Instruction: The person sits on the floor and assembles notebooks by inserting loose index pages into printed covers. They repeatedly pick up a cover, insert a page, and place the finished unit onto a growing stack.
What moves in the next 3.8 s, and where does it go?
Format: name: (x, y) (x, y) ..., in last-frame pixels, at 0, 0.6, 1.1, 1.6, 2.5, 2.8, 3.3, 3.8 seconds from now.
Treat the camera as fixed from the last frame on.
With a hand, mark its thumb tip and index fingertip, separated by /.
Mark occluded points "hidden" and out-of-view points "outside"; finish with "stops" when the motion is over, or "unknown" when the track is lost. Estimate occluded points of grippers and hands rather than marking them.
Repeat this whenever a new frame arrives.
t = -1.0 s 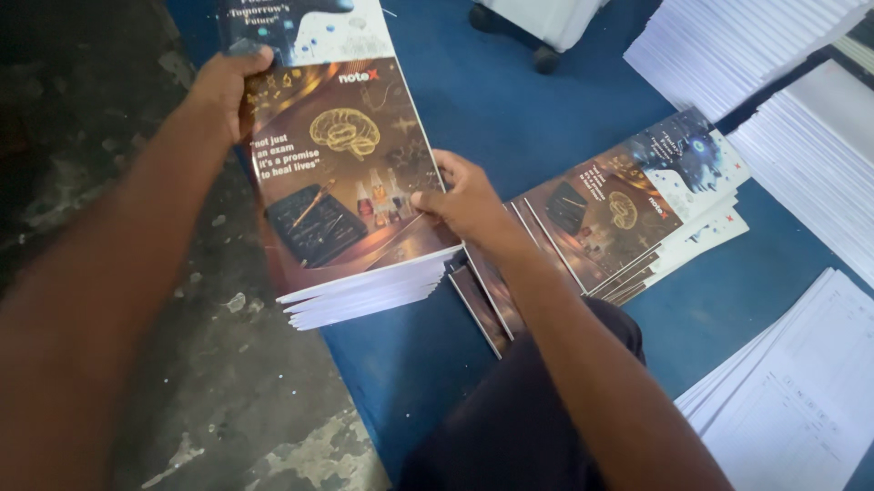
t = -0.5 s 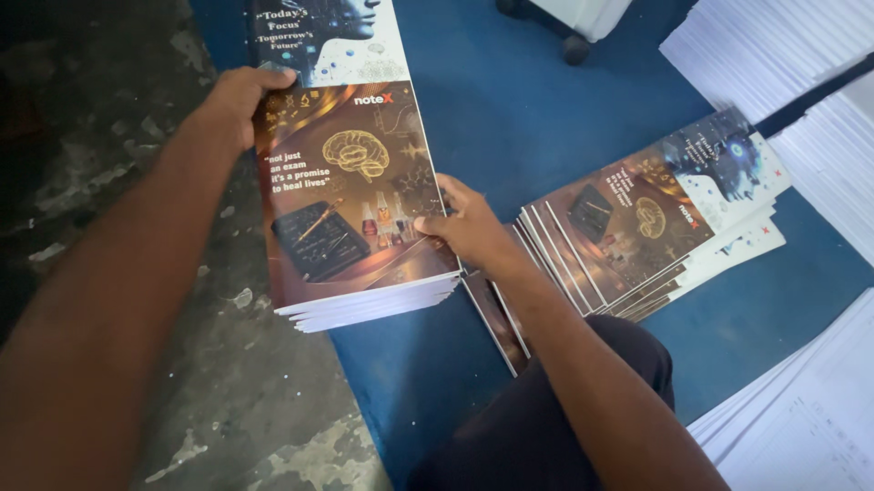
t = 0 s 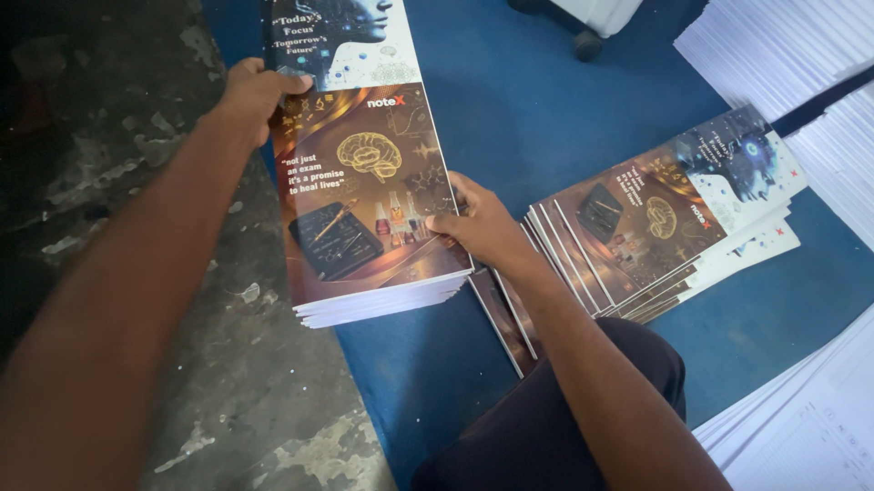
left hand: (308, 81)/(287, 69) (307, 82)/(294, 72) (313, 80)/(292, 69) (310, 85)/(287, 72) outside (723, 47)/(724, 11) (844, 271)/outside (838, 415)/(862, 390)
right hand: (429, 222)/(426, 178) (428, 222)/(431, 180) (431, 222)/(441, 181) (431, 228)/(438, 190) (526, 172)/(558, 155) (644, 208)/(661, 195) (770, 325)/(797, 311) (818, 466)/(845, 459)

